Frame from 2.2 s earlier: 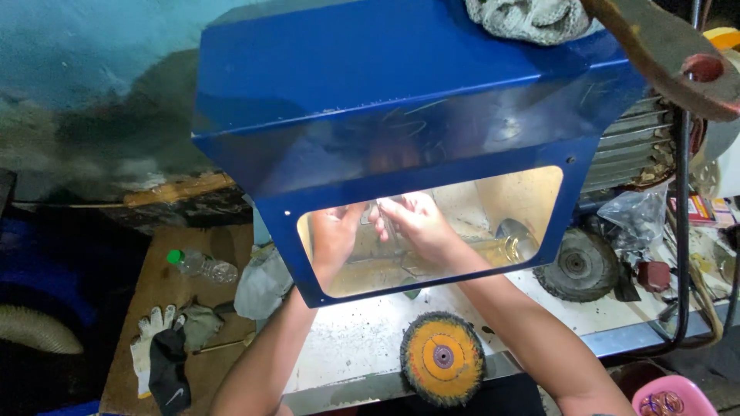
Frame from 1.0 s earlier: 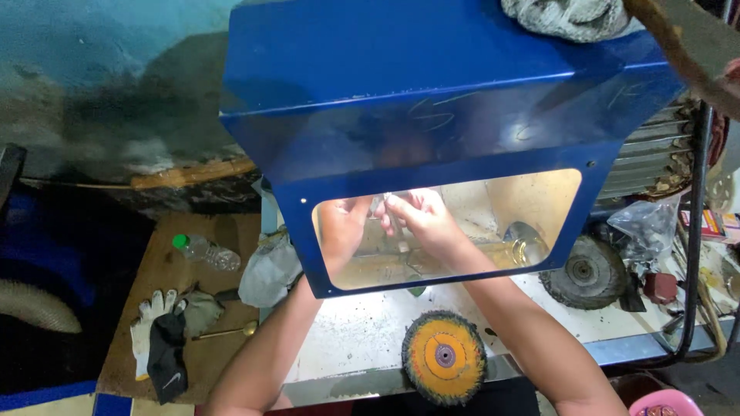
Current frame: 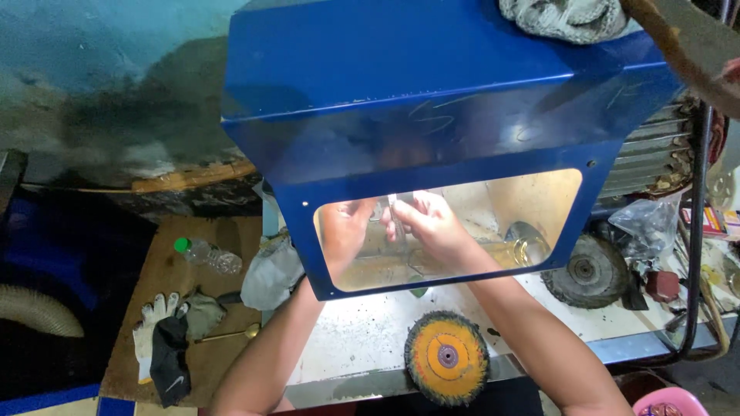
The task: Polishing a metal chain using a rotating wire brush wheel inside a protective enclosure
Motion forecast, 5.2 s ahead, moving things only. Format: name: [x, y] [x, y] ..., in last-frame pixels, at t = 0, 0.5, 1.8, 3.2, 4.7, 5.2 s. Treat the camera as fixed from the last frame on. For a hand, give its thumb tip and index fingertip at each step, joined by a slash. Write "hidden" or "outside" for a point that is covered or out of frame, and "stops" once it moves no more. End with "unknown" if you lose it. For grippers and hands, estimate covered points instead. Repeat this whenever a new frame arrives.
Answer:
left hand: [378, 194]/[379, 204] [379, 193]/[381, 206] [369, 190]/[373, 210] [390, 191]/[393, 210] [377, 192]/[384, 198] [372, 192]/[379, 205]
right hand: [389, 202]/[383, 217] [387, 205]/[389, 220] [388, 201]/[381, 207] [387, 199]/[390, 225] [380, 198]/[392, 227] [372, 195]/[394, 226]

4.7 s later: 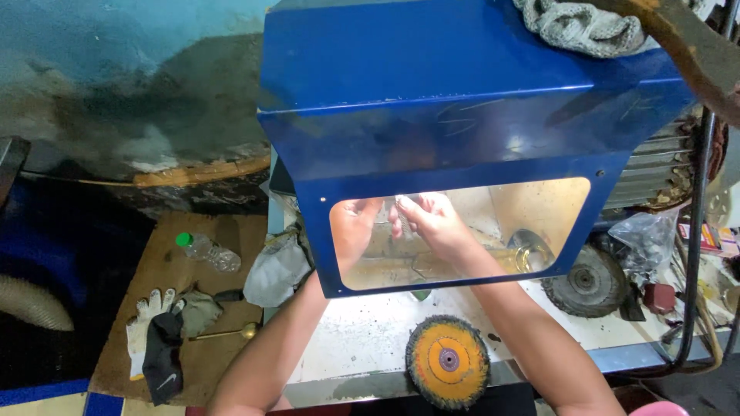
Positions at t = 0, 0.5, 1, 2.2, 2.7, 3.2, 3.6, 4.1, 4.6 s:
left hand: [388, 192]/[393, 199] [383, 192]/[389, 205] [394, 190]/[398, 213] [381, 193]/[387, 208] [387, 189]/[392, 218] [382, 190]/[382, 214] [381, 195]/[378, 220] [383, 187]/[384, 217] [377, 191]/[381, 206]
right hand: [392, 197]/[404, 226] [385, 195]/[406, 226] [398, 199]/[409, 229] [399, 209]/[395, 212] [394, 205]/[398, 220] [393, 208]/[394, 213] [397, 213]/[396, 211] [397, 213]/[393, 210] [391, 205]/[390, 213]

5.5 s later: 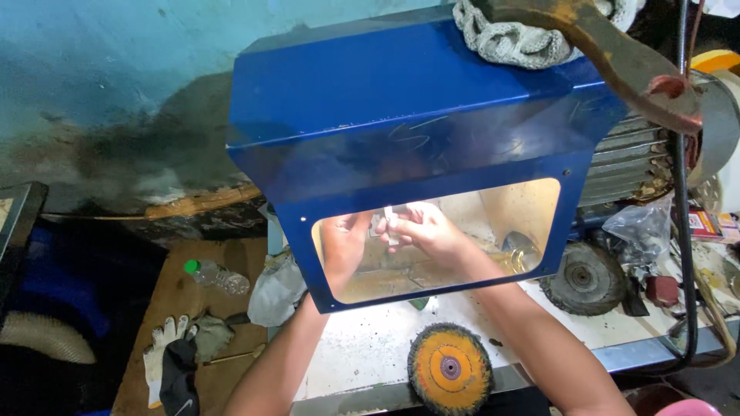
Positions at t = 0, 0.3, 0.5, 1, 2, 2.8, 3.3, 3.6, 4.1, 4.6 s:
left hand: [369, 205]/[373, 209] [368, 207]/[374, 214] [368, 208]/[374, 215] [372, 207]/[375, 220] [364, 206]/[369, 227] [366, 206]/[372, 224] [369, 204]/[377, 219] [365, 209]/[373, 227] [367, 207]/[373, 214] [366, 206]/[374, 212]

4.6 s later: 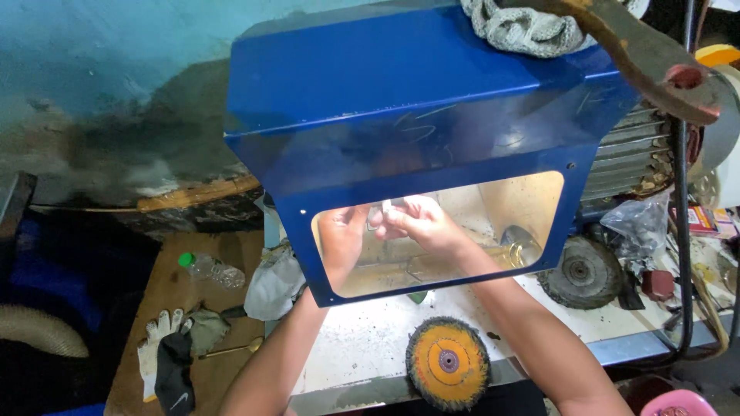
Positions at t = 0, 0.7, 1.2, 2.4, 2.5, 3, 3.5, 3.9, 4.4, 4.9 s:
silver chain bracelet: [386, 210] [381, 212] [382, 214] [383, 214] [389, 214] [406, 316] [441, 347] [437, 346] [414, 336] [414, 336]
small dark backing pad: hidden hidden hidden hidden hidden [425, 313] [474, 332] [479, 327] [470, 263] [409, 254]
left hand: [365, 200]/[373, 206] [363, 200]/[371, 211] [366, 199]/[377, 209] [365, 200]/[376, 212] [370, 206]/[374, 220] [416, 265]/[417, 275] [428, 331]/[433, 339] [429, 333]/[416, 343] [414, 259]/[401, 272] [395, 224]/[389, 237]
right hand: [383, 213]/[379, 218] [379, 202]/[371, 220] [379, 207]/[375, 226] [383, 205]/[374, 218] [388, 213]/[381, 224] [423, 330]/[424, 340] [470, 350]/[492, 362] [474, 336]/[497, 348] [449, 291]/[473, 293] [413, 306]/[406, 266]

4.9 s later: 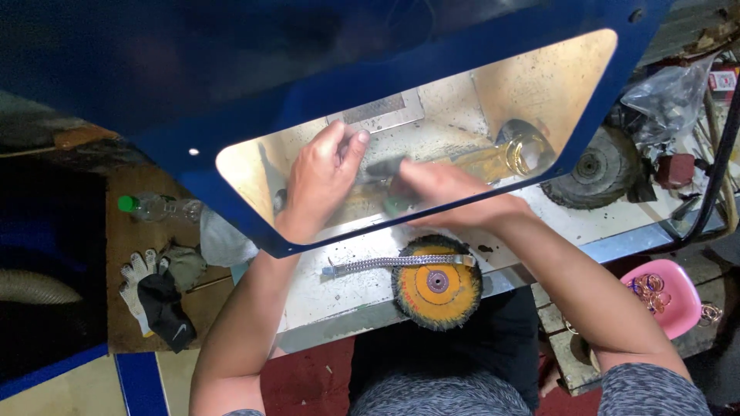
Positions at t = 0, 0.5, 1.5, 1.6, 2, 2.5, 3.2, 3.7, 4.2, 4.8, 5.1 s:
silver chain bracelet: [399, 261] [399, 261] [393, 236] [392, 234] [389, 223] [372, 165] [385, 118] [367, 125] stops
small dark backing pad: [385, 169] hidden hidden hidden hidden [367, 120] [400, 112] hidden hidden hidden hidden
green polishing compound piece: [395, 205] [356, 116] [401, 127] [404, 123] hidden hidden hidden hidden hidden hidden hidden
left hand: [363, 133]/[358, 150] [374, 151]/[367, 152] [473, 267]/[469, 255] [469, 270]/[466, 255] [415, 173]/[413, 162] [340, 100]/[336, 100] [337, 114]/[350, 117] [333, 117]/[346, 115] [332, 111]/[341, 108] [332, 108]/[339, 105] [330, 103]/[341, 100]
right hand: [395, 229]/[383, 183] [353, 130]/[357, 112] [394, 148]/[407, 118] [392, 136]/[411, 108] [407, 130]/[398, 126] [348, 148]/[345, 140] [358, 129]/[368, 101] [381, 109]/[367, 91] [371, 105]/[362, 89] [362, 105]/[359, 90] [360, 105]/[359, 91]

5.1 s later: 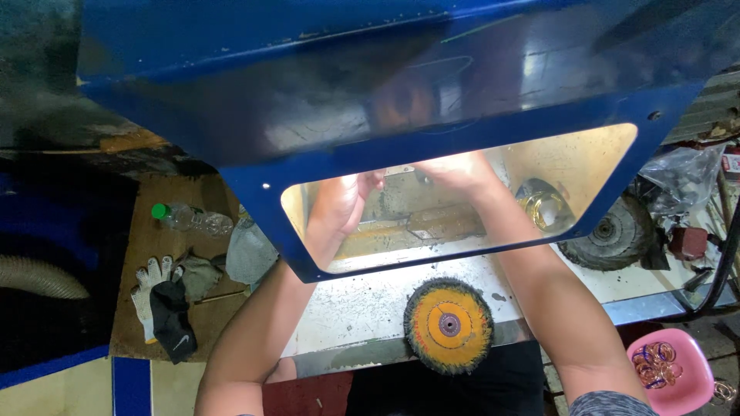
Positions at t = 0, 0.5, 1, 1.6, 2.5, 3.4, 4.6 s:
left hand: [367, 149]/[377, 147] [368, 160]/[381, 162] [382, 172]/[389, 177] [362, 156]/[367, 148] [367, 163]/[367, 157] [375, 153]/[373, 147] [369, 177]/[377, 165]
right hand: [395, 155]/[394, 141] [399, 159]/[402, 149] [409, 191]/[406, 195] [411, 155]/[405, 179] [409, 139]/[399, 153] [402, 132]/[394, 131] [413, 185]/[425, 208]

